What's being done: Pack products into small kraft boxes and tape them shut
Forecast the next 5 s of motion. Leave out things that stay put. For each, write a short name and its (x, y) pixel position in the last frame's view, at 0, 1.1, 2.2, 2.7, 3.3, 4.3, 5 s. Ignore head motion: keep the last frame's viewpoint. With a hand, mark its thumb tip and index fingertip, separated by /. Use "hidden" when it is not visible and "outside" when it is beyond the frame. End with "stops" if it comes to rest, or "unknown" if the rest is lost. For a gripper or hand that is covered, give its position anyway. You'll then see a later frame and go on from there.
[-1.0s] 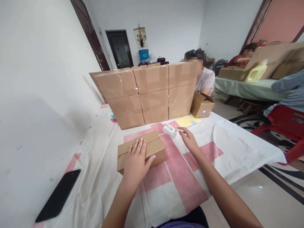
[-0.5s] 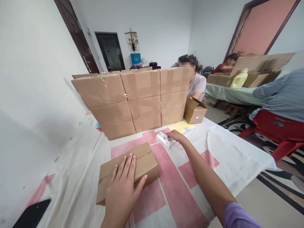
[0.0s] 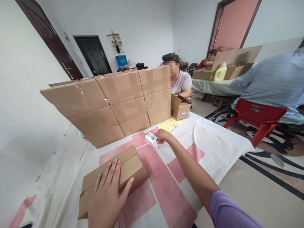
piece of clear tape: hidden hidden hidden (163, 141) (158, 139) (111, 169) (112, 167)
left hand: (128, 179)/(119, 161) (129, 177)/(118, 162) (130, 177)/(118, 159) (129, 182)/(119, 161) (125, 179)/(123, 162) (104, 194)/(111, 183) (105, 194)/(114, 174)
right hand: (153, 136)/(155, 136) (158, 141)/(159, 142) (159, 142)/(162, 143) (162, 138)/(161, 139) (158, 136)/(162, 140) (110, 167)/(113, 174) (107, 171)/(114, 172)

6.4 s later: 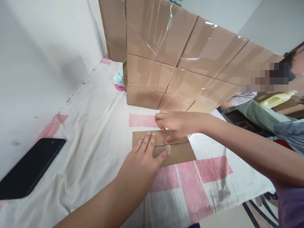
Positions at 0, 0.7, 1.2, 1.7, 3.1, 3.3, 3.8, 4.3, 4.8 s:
small blue-edged label: (188, 116) (188, 116) (188, 116) (188, 116) (192, 148) (192, 148) (190, 147) stops
piece of clear tape: (168, 148) (164, 137) stops
left hand: (154, 164)/(165, 150) (153, 158)/(168, 148) (161, 161)/(174, 146) (163, 161)/(173, 146) (166, 160)/(176, 144) (165, 160)/(176, 144) (164, 159)/(176, 144) (162, 161)/(176, 144) (169, 162)/(180, 145)
right hand: (165, 142)/(167, 133) (199, 120)/(201, 125) (207, 125)/(204, 124) (188, 117)/(189, 117) (193, 150)/(190, 149) (194, 150)/(190, 149) (193, 149)/(188, 147) (195, 148)/(187, 147) (194, 149)/(185, 147)

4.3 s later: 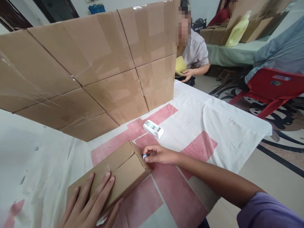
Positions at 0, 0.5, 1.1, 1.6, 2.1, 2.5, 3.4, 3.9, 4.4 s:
yellow sheet with blue-edged labels: hidden (175, 107) (175, 107) (175, 107) (175, 107) (173, 107) (166, 115) stops
right hand: (144, 162)/(146, 158) (144, 163)/(145, 158) (144, 164)/(138, 146) (143, 161)/(135, 145) (161, 125)/(158, 127) (166, 123)/(166, 116) (174, 109)/(172, 109) (177, 109)/(176, 111) (178, 109)/(178, 111)

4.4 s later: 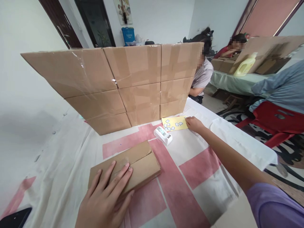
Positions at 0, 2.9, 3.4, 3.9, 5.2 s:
small kraft box (second): hidden hidden (95, 109) (95, 109) outside
pink and blue wet wipes pack: hidden (71, 117) (73, 118) (79, 113) outside
left hand: (128, 190)/(131, 170) (89, 172)/(81, 158) (89, 115)/(82, 114) (83, 117)/(80, 112) outside
right hand: (187, 122)/(187, 124) (154, 115)/(160, 98) (58, 110)/(69, 96) unknown

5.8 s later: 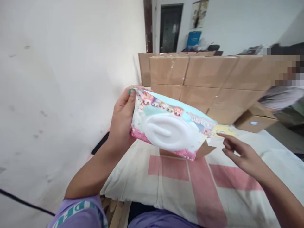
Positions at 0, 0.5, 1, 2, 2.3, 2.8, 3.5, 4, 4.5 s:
small kraft box (second): (190, 151) (190, 151) (190, 151) (187, 155) (186, 157) (186, 156) (189, 154) (186, 148) (182, 143)
pink and blue wet wipes pack: (170, 125) (183, 117) (185, 116) (196, 128) (196, 127) (182, 129) (181, 135) (175, 144) (171, 147)
left hand: (138, 89)/(146, 93) (170, 96)/(175, 98) (166, 113)/(163, 100) unknown
right hand: (223, 147)/(218, 138) (186, 132)/(188, 98) (185, 128)/(191, 106) (197, 145)/(202, 115) (196, 145)/(202, 115) (189, 143)/(185, 120) (190, 142)/(187, 132) (192, 139)/(193, 137) (180, 147)/(173, 142)

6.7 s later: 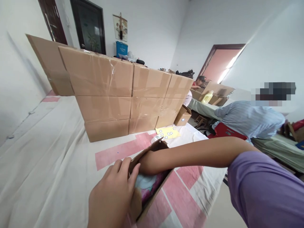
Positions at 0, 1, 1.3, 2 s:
small kraft box (second): (150, 181) (152, 180) (153, 179) (152, 171)
pink and blue wet wipes pack: (146, 184) (148, 172) hidden hidden
left hand: (131, 169)/(130, 164) (135, 166)/(129, 158) (135, 180)/(143, 168) (155, 191)/(152, 167)
right hand: (144, 173)/(145, 174) (174, 157)/(171, 146) (174, 157)/(175, 144) (174, 153)/(172, 146)

